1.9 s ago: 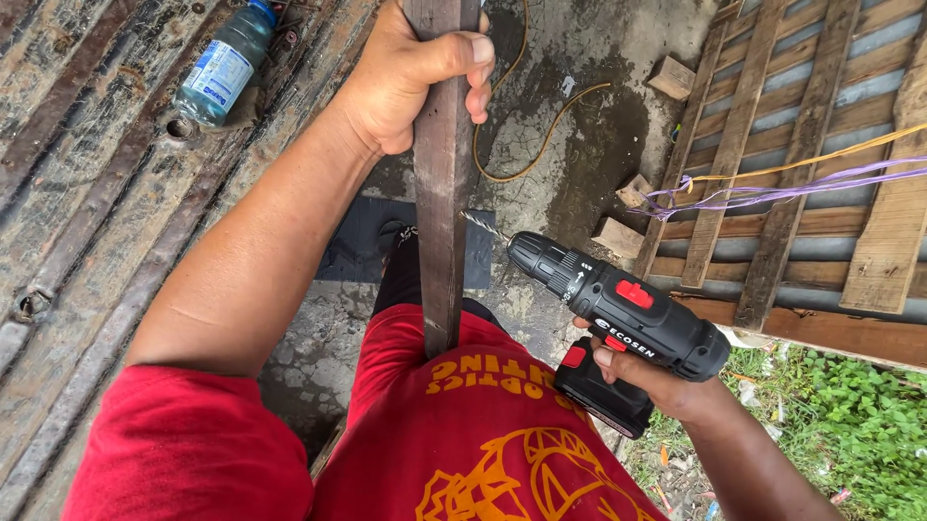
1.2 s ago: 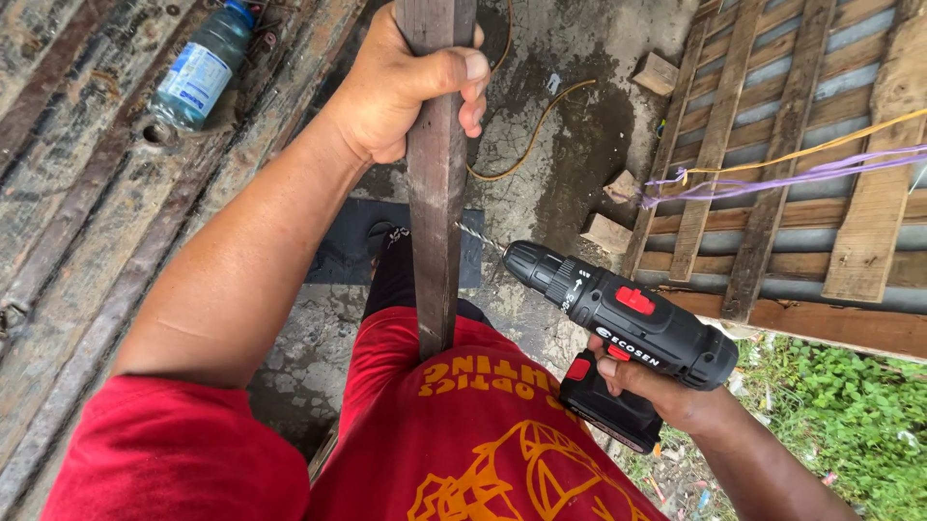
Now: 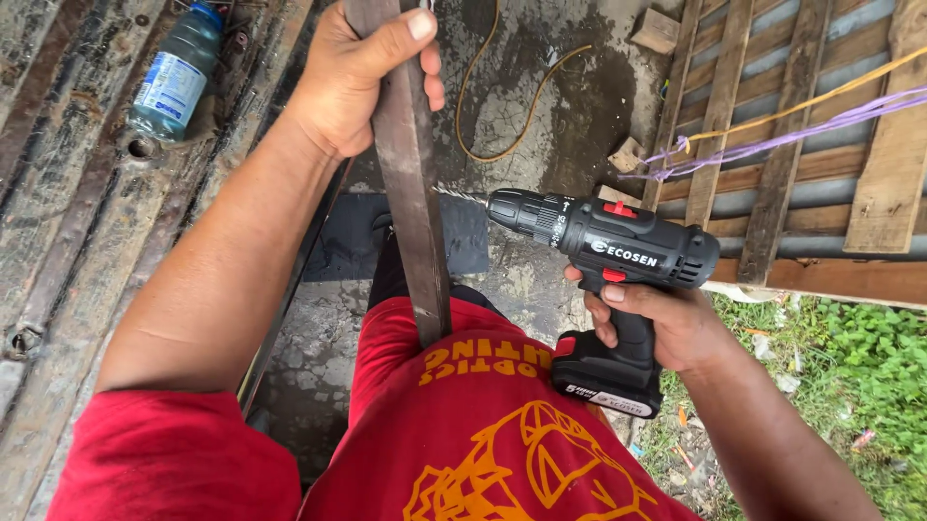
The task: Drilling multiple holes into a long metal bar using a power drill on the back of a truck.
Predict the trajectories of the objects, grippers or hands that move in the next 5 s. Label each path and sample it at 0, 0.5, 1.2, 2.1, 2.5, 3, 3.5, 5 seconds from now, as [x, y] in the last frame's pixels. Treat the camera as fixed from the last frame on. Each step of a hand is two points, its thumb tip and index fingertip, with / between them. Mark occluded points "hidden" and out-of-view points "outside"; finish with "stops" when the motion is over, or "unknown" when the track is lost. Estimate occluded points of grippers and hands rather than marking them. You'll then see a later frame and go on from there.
black and red cordless drill: [616, 243] [586, 294] [611, 291] [723, 282] [717, 241] [726, 246] [737, 284] [525, 213]
long dark brown bar: [404, 145] [402, 146] [404, 146] [393, 137] [384, 89] [355, 60] [353, 68] [297, 61]
black drill battery pack with red button: [605, 375] [626, 254] [796, 74] [655, 386] [590, 348] [597, 335] [610, 332] [479, 298]
left hand: [427, 19]/[425, 28] [427, 38]/[428, 46] [437, 55]/[437, 56] outside/[414, 43] [377, 34]/[408, 51] [345, 31]/[376, 50] [367, 74]/[378, 74] [124, 32]/[179, 27]
right hand: [610, 293]/[588, 247] [598, 332]/[595, 290] [682, 237]/[612, 211] [695, 343]/[681, 289] [691, 297]/[644, 243] [689, 285]/[660, 255] [706, 335]/[665, 266] [507, 272]/[489, 216]

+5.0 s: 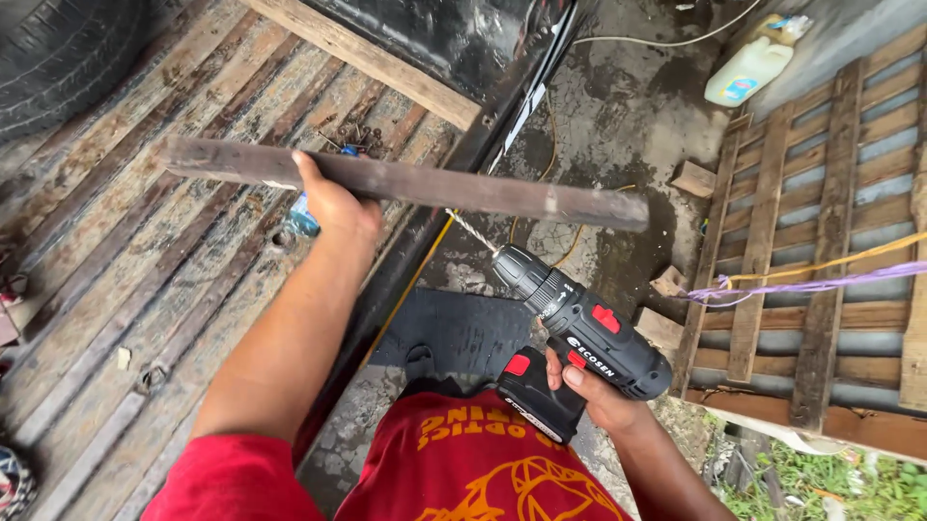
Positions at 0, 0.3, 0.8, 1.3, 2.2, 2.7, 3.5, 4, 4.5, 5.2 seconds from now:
black and red cordless drill: [584, 324] [563, 311] [555, 305] [555, 302] [543, 359] [551, 299] [560, 291] [550, 293] [558, 293] [571, 285]
long dark brown bar: [406, 182] [425, 193] [435, 193] [452, 203] [444, 183] stops
black drill battery pack with red button: [539, 394] [516, 375] [506, 366] [508, 364] [475, 394] [483, 393] [486, 426] [489, 425] [491, 423] [486, 410]
left hand: [296, 160]/[329, 156] [341, 158]/[365, 161] [384, 165]/[398, 168] [390, 169]/[397, 171] [486, 326]/[508, 308] [509, 227]/[520, 233] [566, 287]/[552, 257] [596, 310]/[582, 281] [609, 303]/[592, 281] [521, 196]/[533, 209]
right hand: [566, 373]/[552, 322] [542, 356]/[539, 313] [530, 346]/[529, 305] [534, 345]/[532, 311] [507, 399]/[504, 386] [533, 366]/[527, 298] [595, 348]/[524, 315] [606, 326]/[535, 288] [615, 311]/[544, 280] [592, 352]/[524, 311]

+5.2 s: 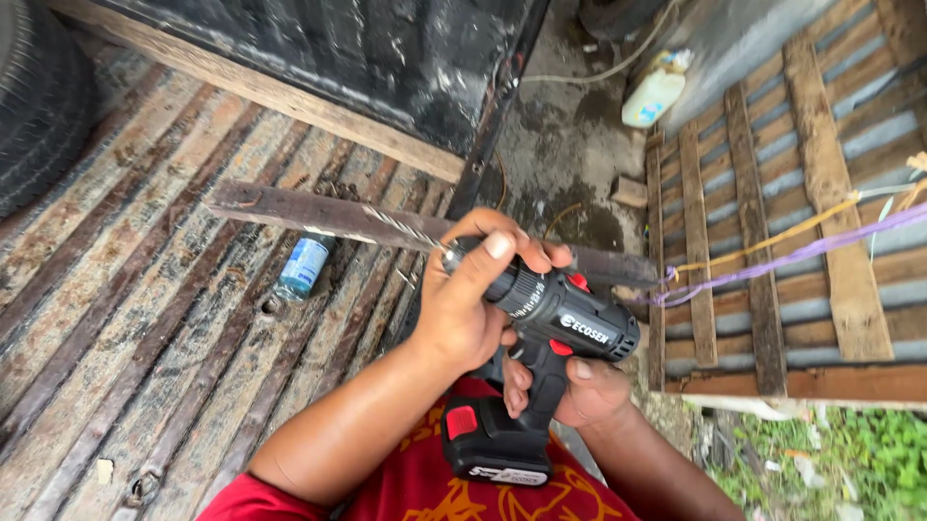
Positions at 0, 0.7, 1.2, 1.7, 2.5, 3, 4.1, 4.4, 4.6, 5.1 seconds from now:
black and red cordless drill: [558, 310] [611, 283] [701, 310] [724, 275] [659, 314] [736, 359] [722, 383] [718, 368] [705, 354] [713, 300]
black drill battery pack with red button: [497, 441] [514, 412] [533, 363] [533, 355] [523, 370] [439, 269] [514, 346] [522, 357] [526, 360] [528, 362]
left hand: [503, 238]/[514, 247] [505, 269]/[538, 254] [519, 333]/[546, 308] [523, 339]/[519, 281] [504, 335]/[526, 312] [402, 247]/[425, 224] [501, 313]/[522, 288] [515, 312]/[534, 302] [518, 303]/[537, 307] [511, 299]/[532, 299]
right hand: [586, 366]/[513, 337] [619, 342]/[547, 307] [669, 374]/[609, 303] [669, 328]/[630, 274] [603, 356]/[580, 294] [669, 404]/[640, 349] [646, 421]/[627, 333] [637, 412]/[620, 332] [631, 399]/[622, 322] [661, 363]/[625, 291]

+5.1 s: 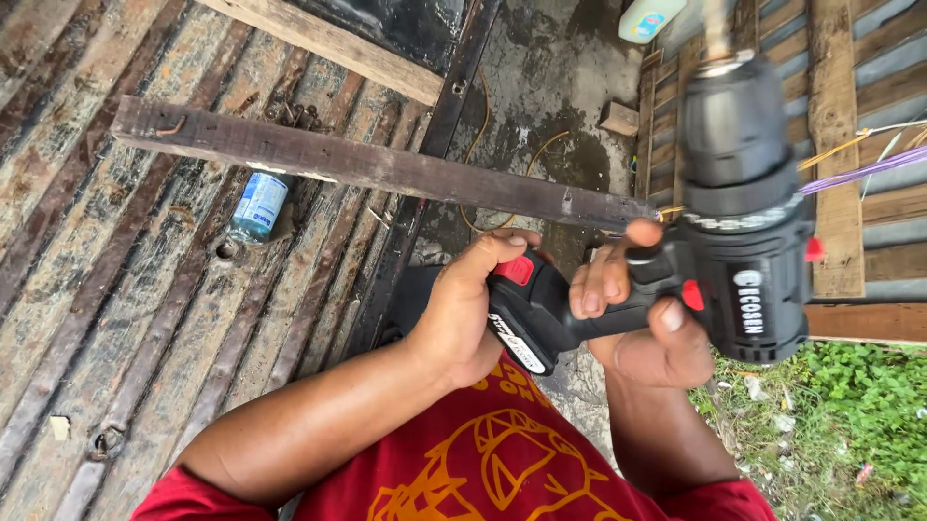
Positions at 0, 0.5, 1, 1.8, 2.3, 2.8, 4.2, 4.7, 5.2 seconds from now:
black and red cordless drill: [742, 239] [672, 256] [668, 280] [627, 302] [649, 338] [693, 342] [650, 315] [626, 332] [629, 341]
long dark brown bar: [382, 166] [382, 166] [382, 166] [349, 92] [365, 35] hidden [475, 41] [474, 64] [475, 89]
black drill battery pack with red button: [527, 310] [515, 327] [527, 330] [552, 344] [561, 362] [581, 387] [571, 387] [583, 397] [584, 405]
left hand: [509, 242]/[532, 241] [501, 259]/[523, 262] [298, 171]/[301, 193] outside/[313, 17] outside unknown
right hand: [678, 308]/[639, 230] [602, 314]/[587, 269] [613, 329]/[592, 267] [577, 344]/[582, 284] [599, 370]/[598, 305] [642, 397]/[619, 319] [618, 366]/[598, 303] [599, 376]/[591, 333] [603, 383]/[592, 351]

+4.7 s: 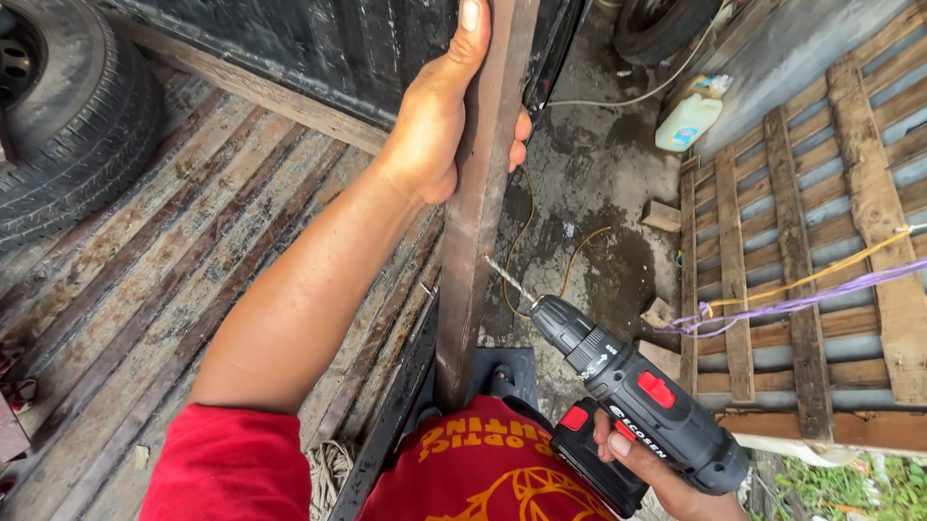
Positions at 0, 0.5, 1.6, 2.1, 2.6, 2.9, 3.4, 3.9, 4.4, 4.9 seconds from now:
black and red cordless drill: [640, 394] [644, 402] [661, 409] [665, 409] [669, 410] [671, 410] [667, 427] [656, 419] stops
long dark brown bar: [485, 152] [490, 170] [486, 187] [490, 187] [482, 187] [482, 187] [506, 190] stops
black drill battery pack with red button: [597, 457] [599, 466] [613, 486] stops
left hand: [462, 1]/[524, 78] [473, 24]/[532, 95] [462, 44]/[525, 101] [452, 51]/[525, 87] [448, 51]/[510, 97] [445, 51]/[509, 94] [472, 78]/[550, 102] [495, 54]/[539, 111] [500, 75]/[544, 125] [500, 73]/[545, 125]
right hand: [613, 435]/[607, 393] [616, 443]/[609, 412] [626, 457]/[620, 406] unknown

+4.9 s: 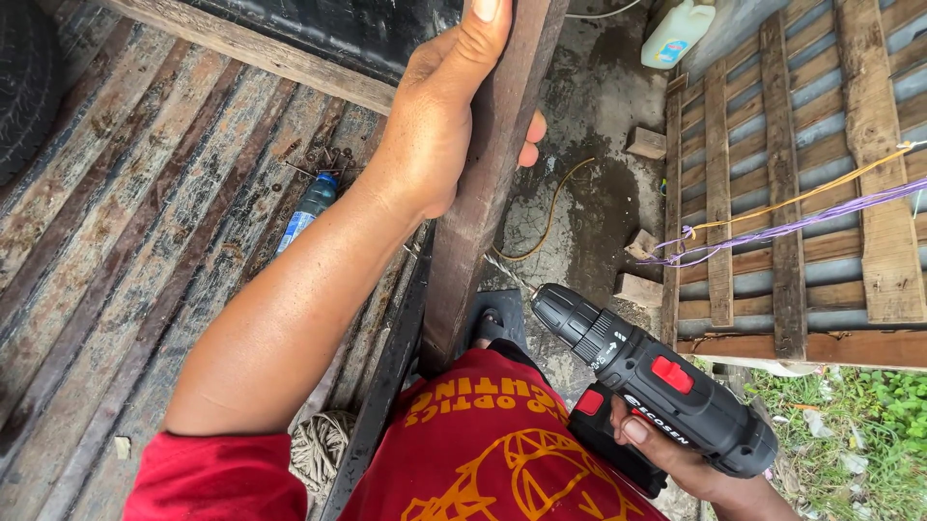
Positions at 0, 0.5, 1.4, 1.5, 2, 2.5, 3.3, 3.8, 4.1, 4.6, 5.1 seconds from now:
black and red cordless drill: [652, 379] [655, 386] [612, 376] [615, 377] [604, 393] [607, 392] [619, 372] [632, 352] [625, 352] [631, 362] [639, 364]
long dark brown bar: [490, 152] [495, 147] [510, 179] [508, 182] [513, 187] [519, 189] [523, 187] [533, 188] [531, 188] stops
black drill battery pack with red button: [614, 439] [620, 431] [611, 461] [612, 462] [715, 389] [777, 357] [682, 358] [818, 264] [810, 270] [704, 374] [632, 444]
left hand: [485, 2]/[538, 67] outside/[537, 63] [493, 123]/[528, 146] [523, 145]/[524, 150] [550, 159]/[545, 161] [559, 157]/[556, 157] [559, 151]/[546, 142] [574, 156]/[542, 131] [571, 159]/[547, 131] [567, 159]/[548, 129] [557, 164]/[544, 137]
right hand: [623, 424]/[621, 393] [623, 435]/[632, 409] [591, 423]/[606, 395] [593, 425]/[598, 400] [631, 415]/[625, 357] [677, 400]/[620, 337] [623, 405]/[622, 373] [695, 347]/[638, 306] [690, 341]/[637, 299] [632, 408]/[634, 367] [621, 416]/[619, 393]

